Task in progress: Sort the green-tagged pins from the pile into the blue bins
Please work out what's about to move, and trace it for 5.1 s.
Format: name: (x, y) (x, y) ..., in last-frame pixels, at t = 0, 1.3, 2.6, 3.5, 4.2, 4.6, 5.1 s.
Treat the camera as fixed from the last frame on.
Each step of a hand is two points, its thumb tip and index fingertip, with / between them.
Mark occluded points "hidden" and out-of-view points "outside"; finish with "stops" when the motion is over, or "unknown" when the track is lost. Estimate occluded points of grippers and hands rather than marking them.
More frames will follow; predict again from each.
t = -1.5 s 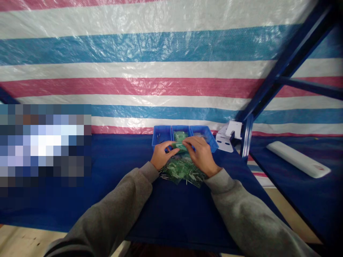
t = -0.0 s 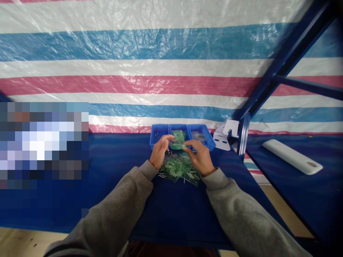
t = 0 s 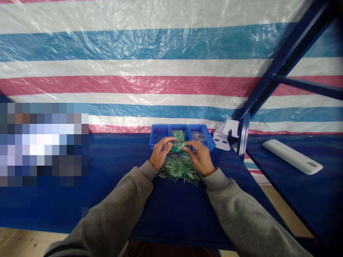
left hand: (173, 143)/(176, 143) (179, 148)/(177, 149) (177, 147)/(173, 142) (176, 146)/(176, 148) (180, 151)/(178, 146) (175, 145)/(172, 139) (170, 144)/(173, 145)

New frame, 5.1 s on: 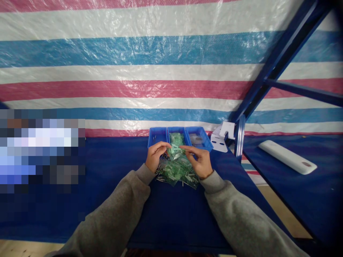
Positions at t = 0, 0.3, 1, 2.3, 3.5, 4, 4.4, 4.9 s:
small green plastic bag: (175, 150) (176, 150) (179, 149) (177, 149) (177, 150) (176, 147) (176, 149) (182, 145)
left hand: (168, 148)/(171, 149) (174, 153)/(172, 150) (176, 154)/(174, 150) (175, 153)/(173, 152) (175, 152)/(174, 153) (174, 148)/(170, 145) (173, 148)/(171, 145) (159, 139)/(163, 148)
right hand: (187, 153)/(180, 148) (185, 154)/(180, 148) (186, 149)/(184, 148) (183, 151)/(182, 150) (183, 152)/(180, 149) (185, 152)/(181, 147) (185, 150)/(183, 141) (186, 147)/(191, 155)

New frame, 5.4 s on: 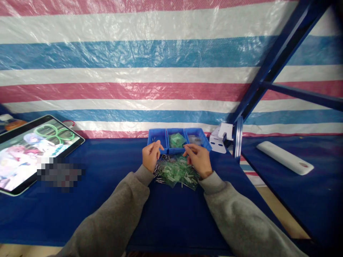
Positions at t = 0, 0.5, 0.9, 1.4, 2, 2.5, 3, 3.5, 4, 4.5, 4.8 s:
small green plastic bag: hidden hidden (171, 167) (173, 163) (177, 152) stops
left hand: (159, 142)/(163, 151) (160, 143)/(163, 151) (161, 143)/(164, 152) (161, 143)/(164, 152) (175, 155)/(174, 155) (172, 152)/(169, 144) (175, 155)/(174, 153) (171, 149)/(172, 149) (172, 150)/(169, 146) (174, 152)/(172, 148) (171, 149)/(173, 152)
right hand: (185, 146)/(183, 147) (171, 165)/(174, 163) (164, 171)/(168, 163) (169, 163)/(170, 157) (181, 152)/(182, 144) (184, 154)/(177, 151) (182, 153)/(182, 152) (182, 154)/(178, 152) (184, 153)/(180, 148) (186, 151)/(183, 147) (184, 153)/(181, 152)

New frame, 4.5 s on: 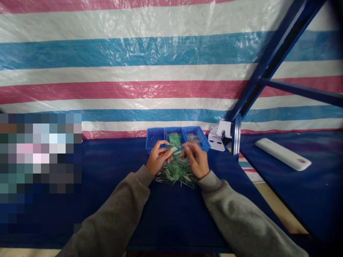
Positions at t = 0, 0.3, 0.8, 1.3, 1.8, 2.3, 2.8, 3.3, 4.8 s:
left hand: (173, 151)/(170, 147) (169, 149)/(172, 152) (174, 154)/(170, 144) (172, 152)/(173, 152) (171, 149)/(171, 149) (176, 156)/(174, 154) (171, 150)/(172, 146) (176, 156)/(174, 155) (175, 155)/(174, 153)
right hand: (184, 150)/(182, 146) (182, 152)/(179, 151) (184, 150)/(181, 144) (181, 151)/(180, 150) (181, 152)/(178, 152) (181, 151)/(181, 145) (181, 153)/(177, 152) (180, 153)/(179, 150) (179, 154)/(178, 148)

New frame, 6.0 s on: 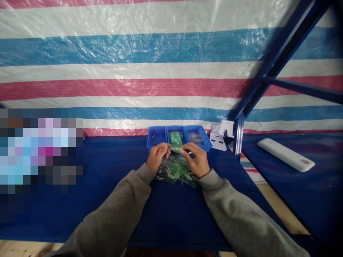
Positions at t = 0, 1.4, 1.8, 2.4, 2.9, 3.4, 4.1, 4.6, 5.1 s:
small green plastic bag: (176, 148) (180, 142) (177, 137) stops
left hand: (170, 146)/(172, 151) (164, 141)/(165, 145) (165, 143)/(166, 147) (174, 184)/(170, 156) (177, 184)/(173, 156) (176, 178)/(173, 156) (174, 174)/(173, 156) (169, 166)/(171, 154) (164, 155)/(167, 150)
right hand: (181, 151)/(180, 152) (187, 145)/(184, 143) (182, 133)/(185, 137) (186, 179)/(188, 153) (181, 180)/(184, 155) (180, 179)/(183, 155) (180, 178)/(182, 155) (177, 184)/(179, 158) (180, 170)/(180, 153)

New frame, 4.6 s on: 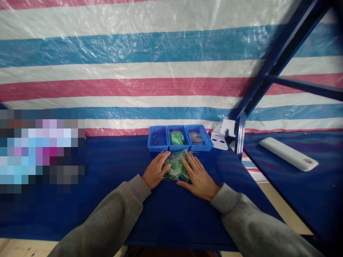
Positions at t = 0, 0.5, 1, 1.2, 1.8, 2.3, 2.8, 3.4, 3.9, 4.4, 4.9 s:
small green plastic bag: hidden hidden hidden hidden (172, 164) (175, 153) (173, 151) (172, 152) (172, 148) (174, 151) (174, 151)
left hand: (170, 166)/(172, 154) (165, 154)/(168, 149) (162, 145)/(165, 145) (162, 147)/(165, 148) (162, 148)/(166, 148) (173, 154)/(172, 153) (171, 153)/(170, 157) (171, 153)/(168, 157) (168, 148)/(165, 145) (172, 152)/(171, 154) (170, 152)/(172, 151)
right hand: (178, 184)/(180, 157) (181, 170)/(181, 153) (173, 158)/(176, 157) (171, 168)/(175, 158) (172, 165)/(176, 162) (181, 150)/(182, 150) (177, 153)/(178, 156) (178, 153)/(177, 154) (182, 154)/(176, 150) (182, 151)/(179, 151) (182, 151)/(180, 152)

